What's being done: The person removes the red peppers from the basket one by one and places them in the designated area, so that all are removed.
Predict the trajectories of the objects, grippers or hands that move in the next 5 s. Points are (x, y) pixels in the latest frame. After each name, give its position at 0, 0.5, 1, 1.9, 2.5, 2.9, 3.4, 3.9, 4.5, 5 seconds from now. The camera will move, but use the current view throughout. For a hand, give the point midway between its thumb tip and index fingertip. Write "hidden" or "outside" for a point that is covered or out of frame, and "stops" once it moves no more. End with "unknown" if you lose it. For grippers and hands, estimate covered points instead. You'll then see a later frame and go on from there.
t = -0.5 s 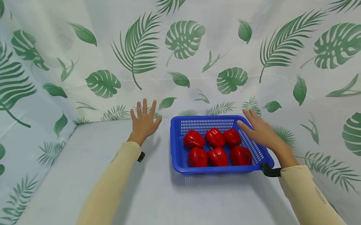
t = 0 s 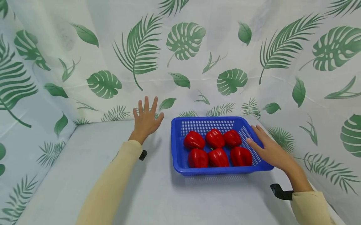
red bell pepper: (194, 140) (194, 140) (194, 140) (194, 140) (198, 140) (200, 135) (192, 124) (179, 120) (160, 126) (161, 137)
left hand: (166, 105) (169, 97) (184, 103) (203, 129) (204, 134) (205, 128) (197, 116) (183, 112) (163, 119) (165, 130)
right hand: (254, 133) (255, 146) (257, 146) stops

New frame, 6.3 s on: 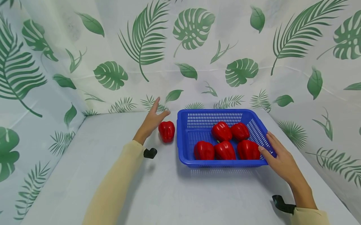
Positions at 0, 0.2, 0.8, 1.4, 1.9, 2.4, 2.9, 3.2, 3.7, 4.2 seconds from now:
red bell pepper: (204, 151) (204, 151) (204, 151) (204, 151) (204, 151) (206, 151) (206, 145) (203, 141) (196, 134) (184, 130)
left hand: (171, 104) (177, 100) (198, 96) (217, 116) (219, 143) (215, 148) (214, 139) (210, 134) (202, 126) (188, 122)

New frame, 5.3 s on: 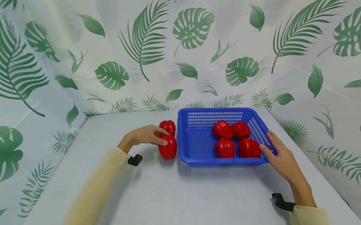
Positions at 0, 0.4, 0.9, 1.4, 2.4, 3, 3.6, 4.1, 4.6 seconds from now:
red bell pepper: (168, 147) (168, 153) (171, 154) (181, 149) stops
left hand: (174, 140) (175, 146) (177, 146) (176, 121) (208, 96) (227, 116) (234, 143) (232, 144) (229, 140)

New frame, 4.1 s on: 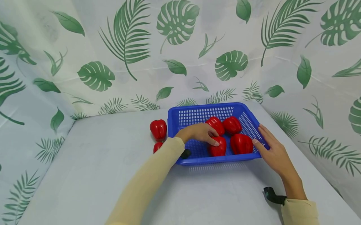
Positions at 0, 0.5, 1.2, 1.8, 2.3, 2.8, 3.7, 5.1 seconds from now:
red bell pepper: (217, 146) (215, 144) (210, 136) (197, 124) (180, 113) (157, 111) (138, 129) (141, 134)
left hand: (223, 141) (221, 137) (215, 129) (205, 116) (186, 105) (163, 103) (144, 121) (143, 110)

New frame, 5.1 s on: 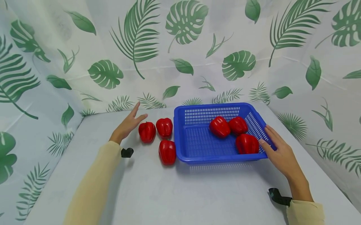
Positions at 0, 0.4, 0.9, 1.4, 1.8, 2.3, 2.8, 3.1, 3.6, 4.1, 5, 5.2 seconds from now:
red bell pepper: (220, 127) (220, 127) (220, 127) (220, 127) (220, 127) (220, 127) (221, 127) (221, 127) (222, 124) (221, 112) (200, 109) (194, 111)
left hand: (150, 108) (148, 93) (165, 83) (183, 82) (200, 88) (218, 112) (226, 120) (226, 121) (225, 119) (224, 106) (202, 102) (196, 103)

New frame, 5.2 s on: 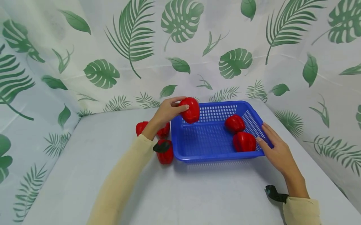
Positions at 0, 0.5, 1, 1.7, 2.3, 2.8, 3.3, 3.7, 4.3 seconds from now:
red bell pepper: (190, 110) (171, 116) (152, 130) (143, 149) (144, 153) stops
left hand: (193, 102) (173, 109) (154, 123) (147, 141) (148, 146) (141, 127) (157, 105) (179, 98) (205, 92)

